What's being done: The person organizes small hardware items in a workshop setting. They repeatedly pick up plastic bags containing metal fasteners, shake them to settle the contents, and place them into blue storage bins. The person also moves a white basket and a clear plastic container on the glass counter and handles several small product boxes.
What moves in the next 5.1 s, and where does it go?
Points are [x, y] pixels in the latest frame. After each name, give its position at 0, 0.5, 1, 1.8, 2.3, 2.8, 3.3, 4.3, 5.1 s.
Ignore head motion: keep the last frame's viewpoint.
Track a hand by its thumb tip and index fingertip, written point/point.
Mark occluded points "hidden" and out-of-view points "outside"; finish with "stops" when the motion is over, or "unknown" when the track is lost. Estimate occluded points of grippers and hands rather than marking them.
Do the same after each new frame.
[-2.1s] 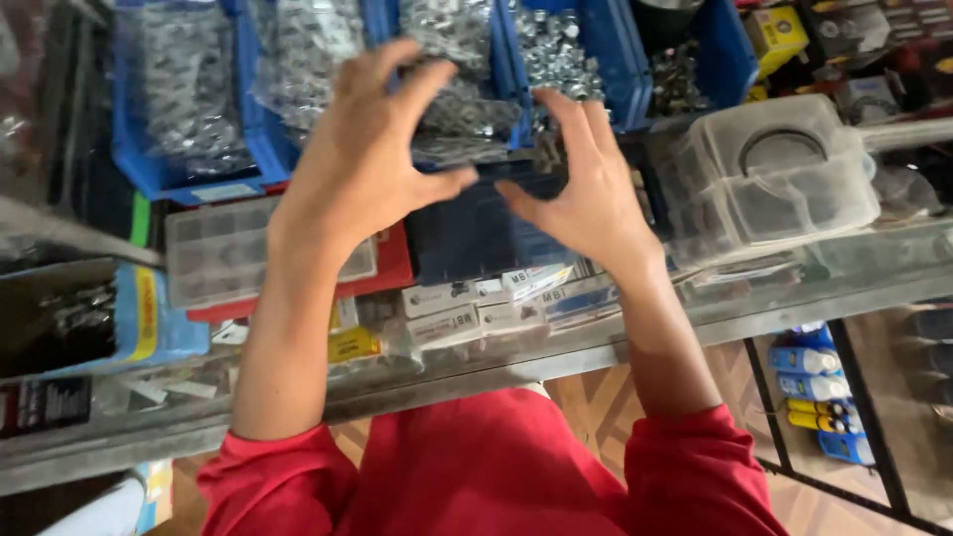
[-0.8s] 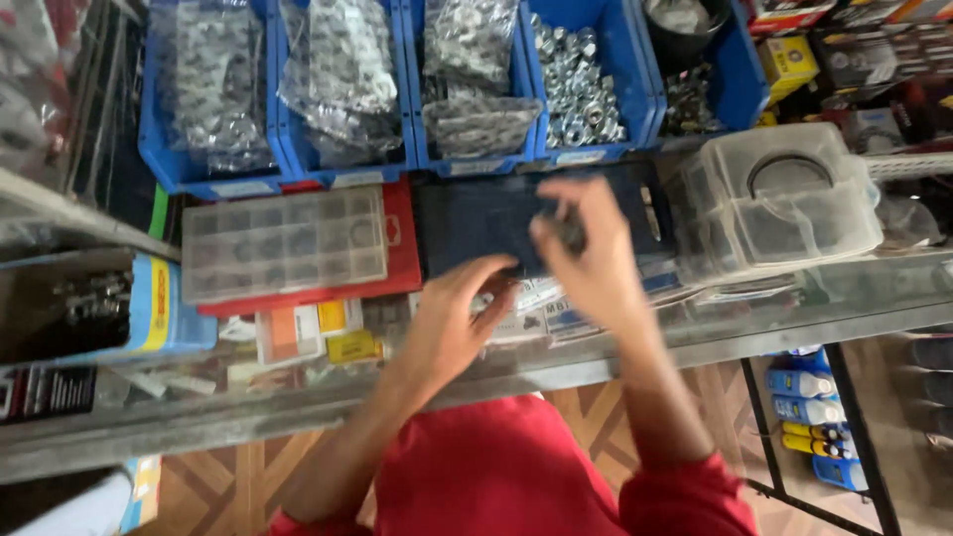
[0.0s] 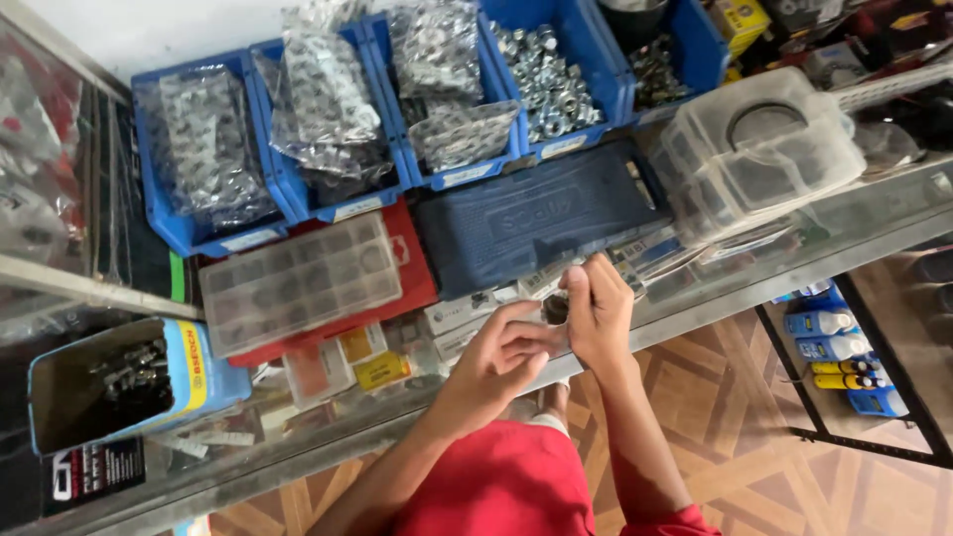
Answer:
small grey rag: [557, 307] [604, 315] [660, 301] [708, 280] outside hidden hidden hidden [878, 219]
white perforated plastic basket: [901, 127] [901, 127] [901, 127] [901, 127] [901, 127] [870, 135] outside [544, 195] [520, 205]
left hand: [546, 359]/[540, 303] [617, 327]/[613, 303] [647, 312]/[640, 285] [715, 305]/[711, 255] [876, 245]/[890, 202] [857, 195]/[872, 164] outside [516, 263]/[505, 263] [649, 244]/[654, 222]
right hand: [569, 271]/[564, 289] [604, 333]/[599, 292] [679, 313]/[676, 289] [718, 333]/[723, 258] outside outside outside [700, 172]/[708, 191] [854, 217]/[840, 207]

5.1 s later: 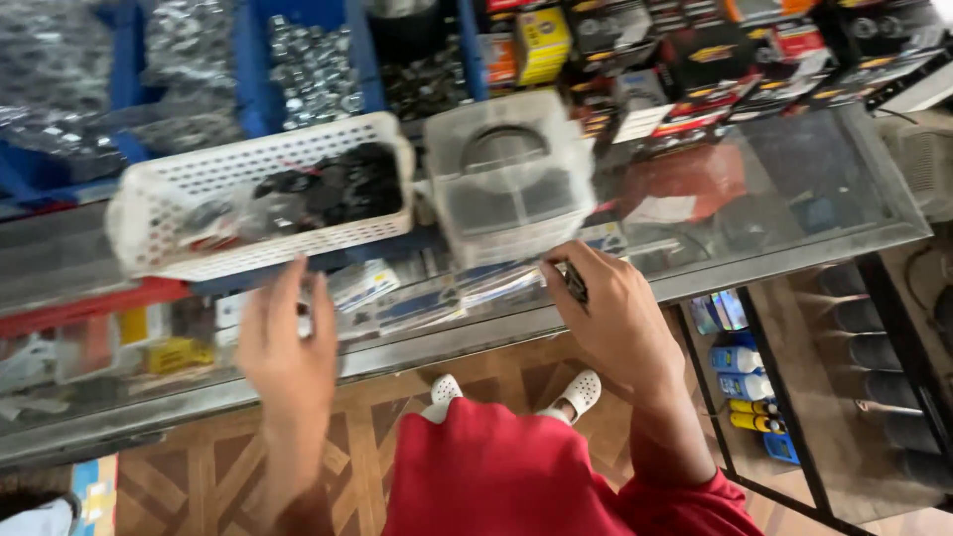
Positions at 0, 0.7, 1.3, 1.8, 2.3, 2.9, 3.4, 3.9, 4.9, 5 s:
small grey rag: [572, 281] [640, 266] [627, 292] [615, 317] [518, 358] [534, 329] [549, 301] [667, 227] [690, 212] [692, 205]
clear plastic container with black handle: [506, 176] [522, 181] [518, 203] [508, 266] [402, 322] [279, 333] [272, 335] stops
left hand: [326, 275]/[304, 255] [544, 268]/[467, 243] [556, 276]/[479, 258] [547, 338]/[459, 319] [437, 392]/[358, 369] [332, 404]/[254, 378] [324, 407]/[257, 403] unknown
right hand: [543, 276]/[543, 262] [618, 267]/[602, 199] [584, 278]/[574, 192] [582, 348]/[583, 239] [493, 389]/[483, 291] [405, 376]/[392, 283] [572, 265]/[531, 230] [714, 205]/[702, 188] [674, 225]/[685, 201] [676, 220]/[685, 201]

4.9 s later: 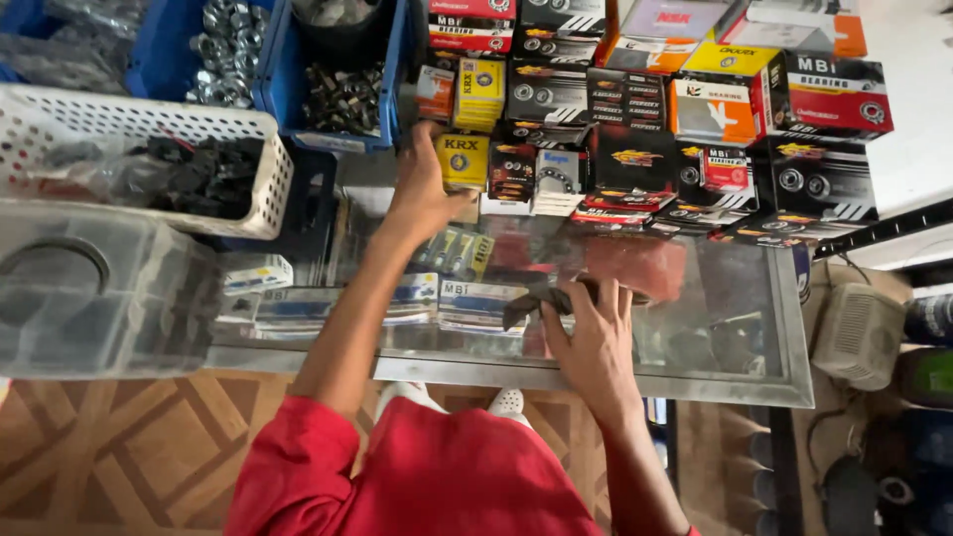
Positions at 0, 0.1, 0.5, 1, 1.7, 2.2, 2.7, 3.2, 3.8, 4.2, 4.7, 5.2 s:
small grey rag: [548, 302] [553, 297] [559, 298] [688, 331] [673, 345] stops
yellow KRX bearing box: [463, 161] [458, 158] [447, 204] [583, 310] [585, 318] stops
stack of small yellow KRX boxes: [479, 92] [479, 92] [479, 92] [479, 92] [479, 92] [483, 94] [480, 90] [476, 93] [469, 115] [450, 180] [503, 252] [538, 270]
left hand: [472, 192]/[440, 130] [470, 195]/[442, 132] [449, 243]/[429, 181] [571, 343]/[577, 280] [479, 164]/[454, 156] [494, 141]/[455, 151] [496, 145]/[448, 137] [493, 152]/[447, 142] [477, 164]/[439, 154] [459, 227]/[418, 212] [521, 299]/[463, 274] [517, 315]/[490, 263]
right hand: [539, 309]/[557, 289] [542, 305]/[556, 289] [563, 302]/[569, 289] [711, 348]/[704, 329] [535, 188]/[520, 153] [529, 171]/[505, 148] [550, 185]/[524, 166] [572, 197]/[533, 174] [564, 207]/[524, 187] [534, 226]/[509, 196] [518, 299]/[547, 228] [548, 311]/[562, 226]

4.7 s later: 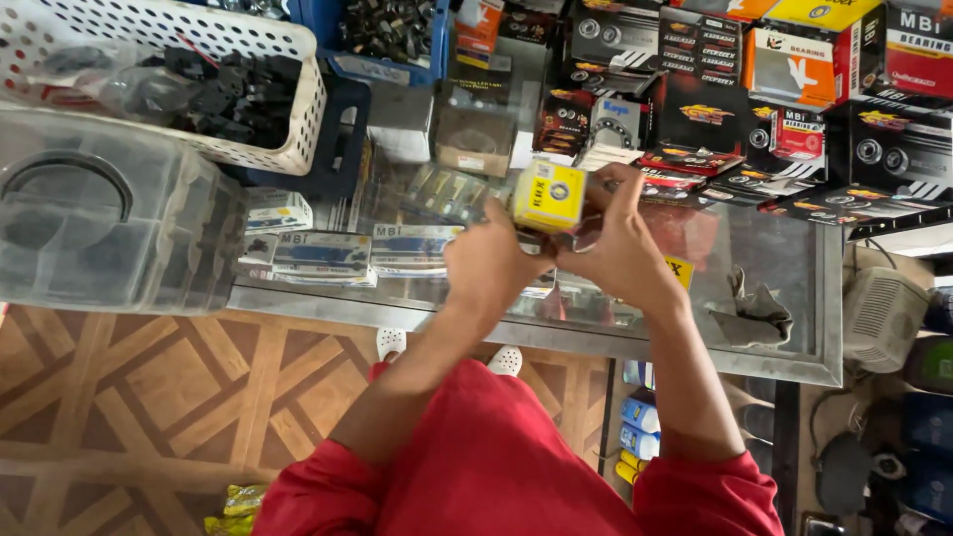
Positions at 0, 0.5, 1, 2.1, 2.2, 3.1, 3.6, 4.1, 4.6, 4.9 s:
stack of small yellow KRX boxes: [549, 197] [589, 219] [615, 238] [635, 247] stops
stack of small orange and white boxes: [478, 25] [478, 25] [478, 25] [480, 11] [482, 23] [570, 232] stops
left hand: [555, 253]/[496, 221] [551, 268]/[526, 211] [568, 275]/[571, 219] [457, 26]/[468, 36] [471, 43]/[458, 32] [564, 274]/[543, 199] [559, 270]/[562, 208] [539, 97]/[468, 30] [550, 49]/outside [554, 55]/outside
right hand: [557, 250]/[598, 175] [588, 265]/[614, 174] [610, 283]/[626, 181] [697, 360]/[727, 192] [695, 359]/[723, 192] [687, 360]/[695, 213] [671, 304]/[697, 197] [626, 76]/outside outside outside

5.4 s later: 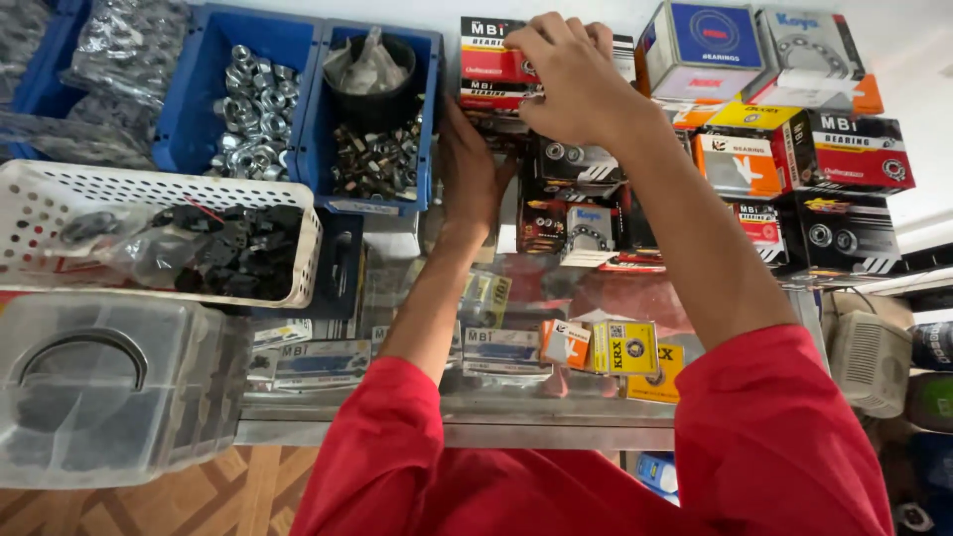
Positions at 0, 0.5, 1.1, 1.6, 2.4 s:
left hand: [512, 160]/[449, 100] [515, 163]/[445, 102] [514, 158]/[440, 105] [513, 165]/[442, 111] [510, 162]/[435, 120]

